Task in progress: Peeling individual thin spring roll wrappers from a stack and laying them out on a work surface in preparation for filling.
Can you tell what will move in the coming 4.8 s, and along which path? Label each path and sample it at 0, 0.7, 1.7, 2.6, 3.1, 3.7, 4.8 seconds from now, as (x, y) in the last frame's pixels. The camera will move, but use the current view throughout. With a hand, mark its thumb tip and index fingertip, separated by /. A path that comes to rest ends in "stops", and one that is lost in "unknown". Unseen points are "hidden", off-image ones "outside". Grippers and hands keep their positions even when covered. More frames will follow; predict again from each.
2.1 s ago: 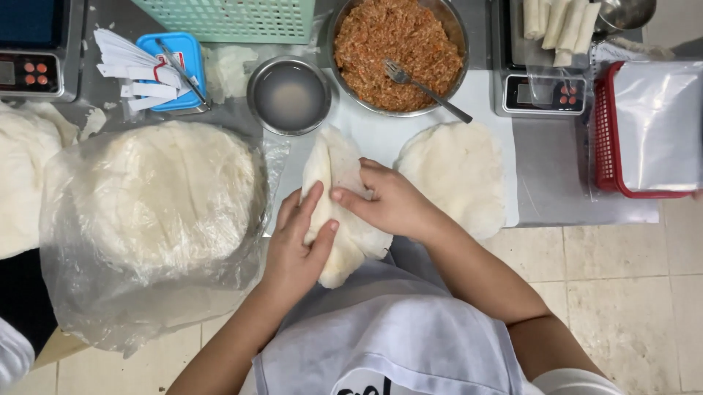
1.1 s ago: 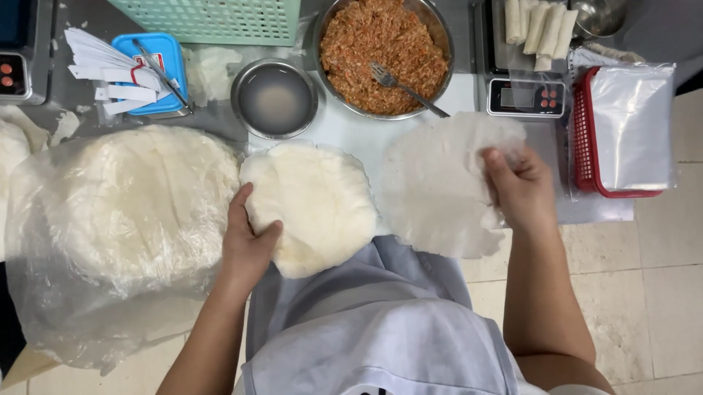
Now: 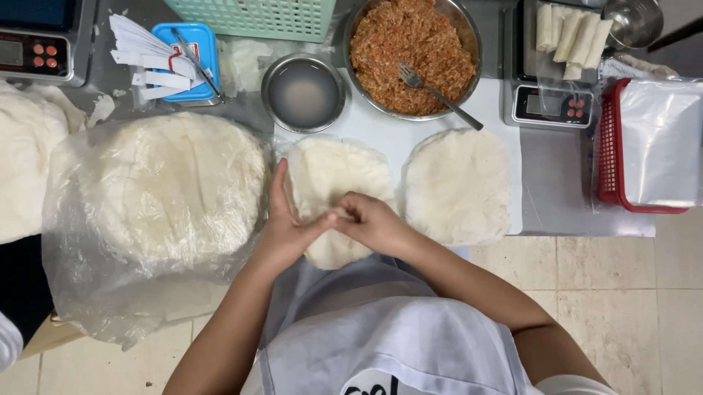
small stack of spring roll wrappers: (339, 197) (322, 204) (334, 194) (333, 196) (331, 192) (333, 188) (318, 199)
thin translucent wrapper: (342, 182) (351, 182) (496, 203) (466, 189) stops
thin translucent wrapper: hidden hidden hidden hidden (332, 184) (334, 184) (402, 174)
left hand: (333, 212)/(281, 157) (306, 229)/(283, 170) (305, 210)/(288, 166) (304, 239)/(274, 191) (325, 234)/(277, 184) (334, 230)/(283, 174) (288, 222)/(268, 175)
right hand: (337, 220)/(341, 212) (366, 153)/(364, 151) (534, 185)/(529, 174) (422, 200)/(435, 172) (345, 221)/(336, 205) (337, 230)/(331, 213) (419, 142)/(424, 144)

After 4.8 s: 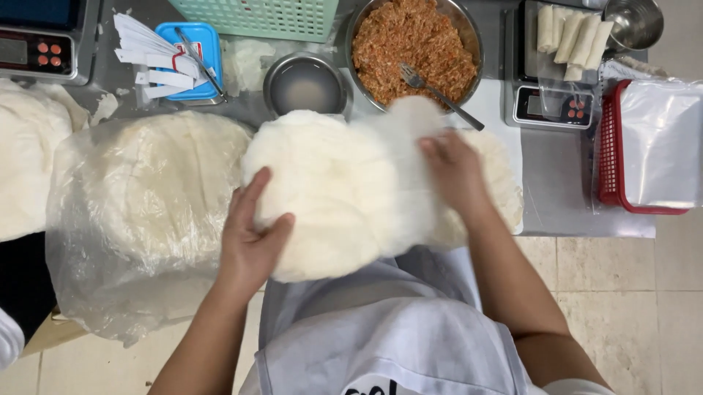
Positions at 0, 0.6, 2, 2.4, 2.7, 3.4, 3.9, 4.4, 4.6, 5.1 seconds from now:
small stack of spring roll wrappers: (320, 196) (329, 199) (343, 197) (340, 195) (343, 197) (344, 204) (345, 205) (328, 196) (331, 203) (334, 206)
thin translucent wrapper: (403, 172) (472, 194) (463, 183) (463, 183) (463, 183) (463, 183) (463, 183) hidden hidden hidden
thin translucent wrapper: hidden hidden (345, 181) (342, 182) (347, 184) (346, 191) (348, 195) (443, 177) (474, 179) (469, 187)
left hand: (289, 219)/(270, 172) (312, 204)/(272, 168) (324, 223)/(285, 162) (339, 231)/(289, 165) (327, 231)/(299, 169) (317, 207)/(294, 163) (332, 221)/(307, 176) (313, 218)/(282, 173) (306, 211)/(281, 170) (320, 202)/(280, 170)
right hand: (421, 141)/(426, 143) (526, 164)/(531, 179) (362, 209)/(349, 191) (345, 218)/(329, 202) (334, 223)/(332, 187) (330, 220)/(336, 201) (336, 185)/(344, 189) (488, 149)/(480, 157) (496, 159)/(486, 168) (507, 170)/(522, 160)

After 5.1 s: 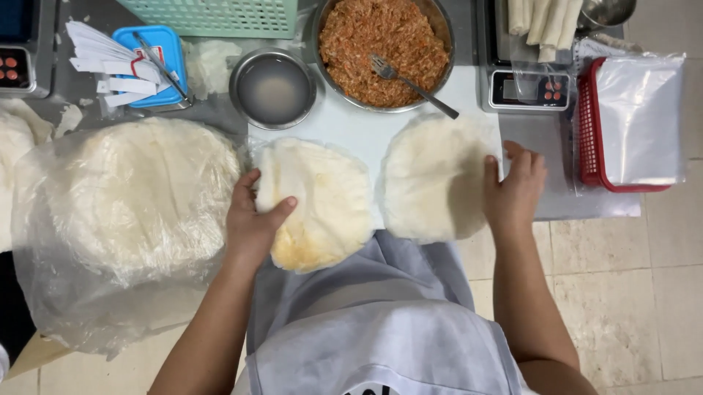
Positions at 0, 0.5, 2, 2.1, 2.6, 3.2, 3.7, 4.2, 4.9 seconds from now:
small stack of spring roll wrappers: (314, 204) (335, 209) (316, 183) stops
thin translucent wrapper: hidden (343, 192) (596, 200) (589, 197) (572, 192) (566, 193) (500, 184) (441, 174) (441, 174)
left hand: (294, 201)/(253, 171) (325, 211)/(291, 163) (425, 170)/(414, 161) (423, 167)/(416, 163) (428, 161)/(416, 156) (425, 156)/(414, 155) (421, 142)/(422, 132) (407, 188)/(399, 163) (420, 269)/(430, 247)
right hand: (484, 156)/(497, 145) (354, 167)/(345, 174) (658, 196)/(640, 170) (649, 192)/(628, 167) (629, 189)/(608, 168) (620, 188)/(600, 170) (544, 185)/(537, 171) (493, 155)/(507, 146) (435, 168)/(445, 148)

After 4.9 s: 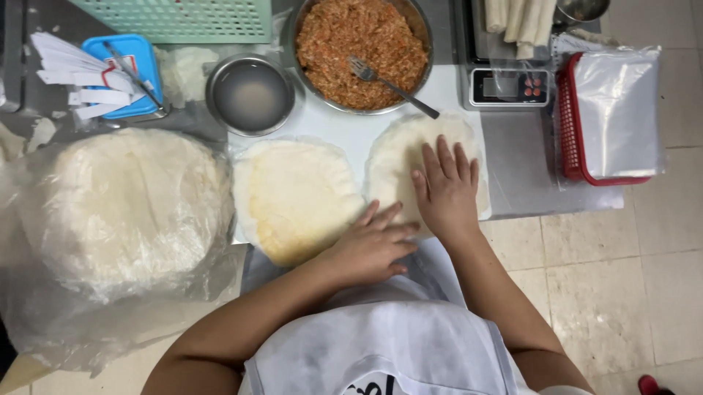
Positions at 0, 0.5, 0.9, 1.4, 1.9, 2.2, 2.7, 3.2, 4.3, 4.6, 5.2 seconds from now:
small stack of spring roll wrappers: (299, 201) (290, 200) (289, 201) (289, 202) (288, 197) (290, 197) (288, 205) (289, 206) (295, 212) (294, 215) (295, 222)
thin wrapper with ragged yellowish edge: hidden hidden (300, 194) (299, 196) (299, 193) (300, 191) (300, 189) (303, 188) (307, 195) (309, 200) (317, 205)
left hand: (406, 272)/(415, 249) (293, 277)/(294, 270) (275, 239)/(276, 225) (269, 237)/(268, 221) (276, 238)/(273, 214) (274, 235)/(273, 215) (295, 240)/(263, 209) (285, 245)/(262, 209) (284, 233)/(265, 201) (276, 221)/(274, 202) (277, 212)/(269, 196)
right hand: (417, 170)/(426, 150) (315, 260)/(296, 243) (289, 263)/(290, 220) (306, 233)/(309, 240) (293, 258)/(298, 232) (294, 248)/(299, 232) (319, 200)/(315, 198) (299, 211)/(303, 203) (291, 211)/(296, 209) (295, 203)/(302, 196) (309, 194)/(312, 190)

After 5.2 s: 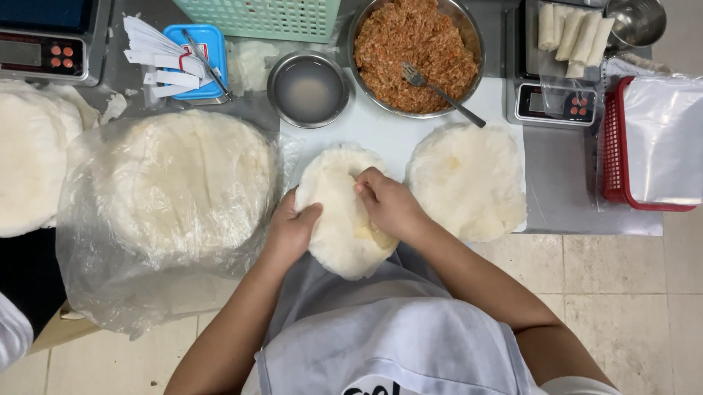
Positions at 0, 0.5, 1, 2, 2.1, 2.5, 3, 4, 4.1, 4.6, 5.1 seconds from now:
small stack of spring roll wrappers: (346, 212) (334, 191) (338, 198) (337, 205) (334, 203) (336, 205) (335, 203) (318, 178) (309, 176) (297, 170) (267, 170)
thin wrapper with ragged yellowish edge: (360, 200) (362, 178) (363, 181) (361, 189) (357, 187) (357, 189) (362, 184) (385, 200) (384, 200) (371, 215) (425, 228)
yellowish wrapper scrap: hidden hidden hidden hidden hidden hidden hidden (381, 248) (375, 254) (342, 237) (350, 220)
left hand: (324, 201)/(315, 187) (305, 187)/(298, 168) (307, 195)/(307, 176) (313, 206)/(317, 182) (312, 204)/(316, 182) (317, 203)/(321, 189) (319, 197)/(322, 183) (276, 201)/(265, 183) (270, 201)/(258, 185) (254, 181)/(232, 167) (223, 195)/(202, 180)
right hand: (355, 187)/(357, 185) (394, 147)/(400, 152) (375, 169)/(387, 157) (360, 164)/(353, 151) (354, 164)/(350, 153) (341, 178)/(346, 154) (387, 151)/(385, 150) (406, 190)/(402, 189) (389, 208)/(387, 205) (365, 244)/(363, 244) (459, 226)/(448, 222)

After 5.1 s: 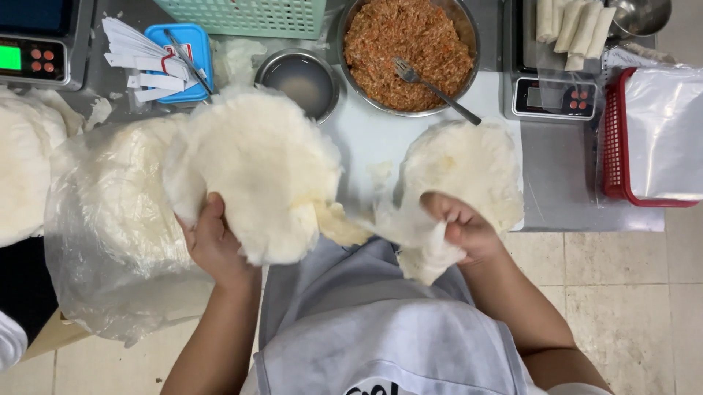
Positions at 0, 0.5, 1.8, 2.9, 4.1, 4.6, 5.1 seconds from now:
small stack of spring roll wrappers: (255, 176) (269, 188) stops
thin wrapper with ragged yellowish edge: (416, 233) (486, 166) (465, 180) stops
yellowish wrapper scrap: (341, 225) (320, 241) (320, 241) (320, 241) (310, 213) (293, 128) (221, 59)
left hand: (210, 203)/(188, 188) (226, 194)/(183, 167) (430, 195)/(418, 170) (220, 208)/(193, 195) (303, 226)/(289, 207) (307, 251)/(304, 241) (293, 271)/(290, 261)
right hand: (451, 231)/(440, 226) (530, 134)/(491, 143) (500, 168)/(510, 158) (366, 187)/(363, 186) (316, 212)/(318, 215) (300, 129)/(301, 125) (277, 187)/(266, 170)

